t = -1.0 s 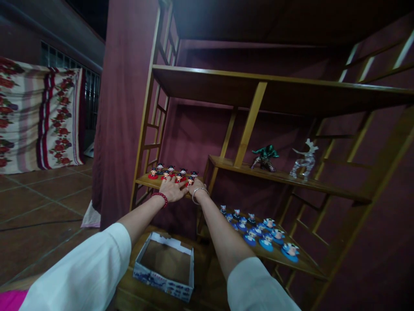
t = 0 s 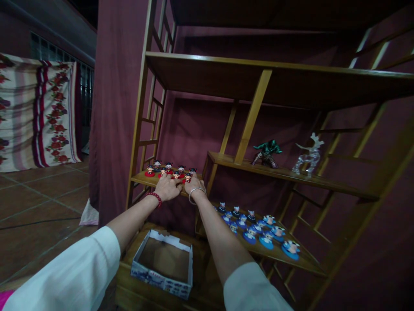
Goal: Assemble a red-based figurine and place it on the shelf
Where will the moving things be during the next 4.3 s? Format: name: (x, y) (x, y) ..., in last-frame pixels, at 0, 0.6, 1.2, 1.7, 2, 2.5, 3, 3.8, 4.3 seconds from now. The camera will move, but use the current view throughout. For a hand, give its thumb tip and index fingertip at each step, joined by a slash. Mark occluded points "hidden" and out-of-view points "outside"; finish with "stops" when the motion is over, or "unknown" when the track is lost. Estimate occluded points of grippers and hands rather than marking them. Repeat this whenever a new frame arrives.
left hand: (183, 185)/(183, 183) (181, 186)/(181, 185) (175, 186)/(177, 183) (167, 180)/(167, 177) (168, 180)/(168, 179) (166, 180)/(168, 180) (166, 180)/(168, 180) (161, 185)/(162, 179) (160, 188)/(160, 181)

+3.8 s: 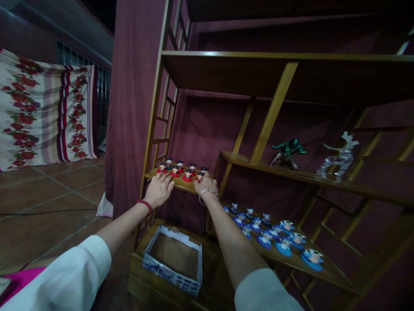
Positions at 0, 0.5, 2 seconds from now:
left hand: (174, 182)/(174, 177) (173, 185)/(173, 178) (166, 258)/(173, 245)
right hand: (197, 180)/(205, 173) (199, 182)/(208, 172) (182, 293)/(180, 279)

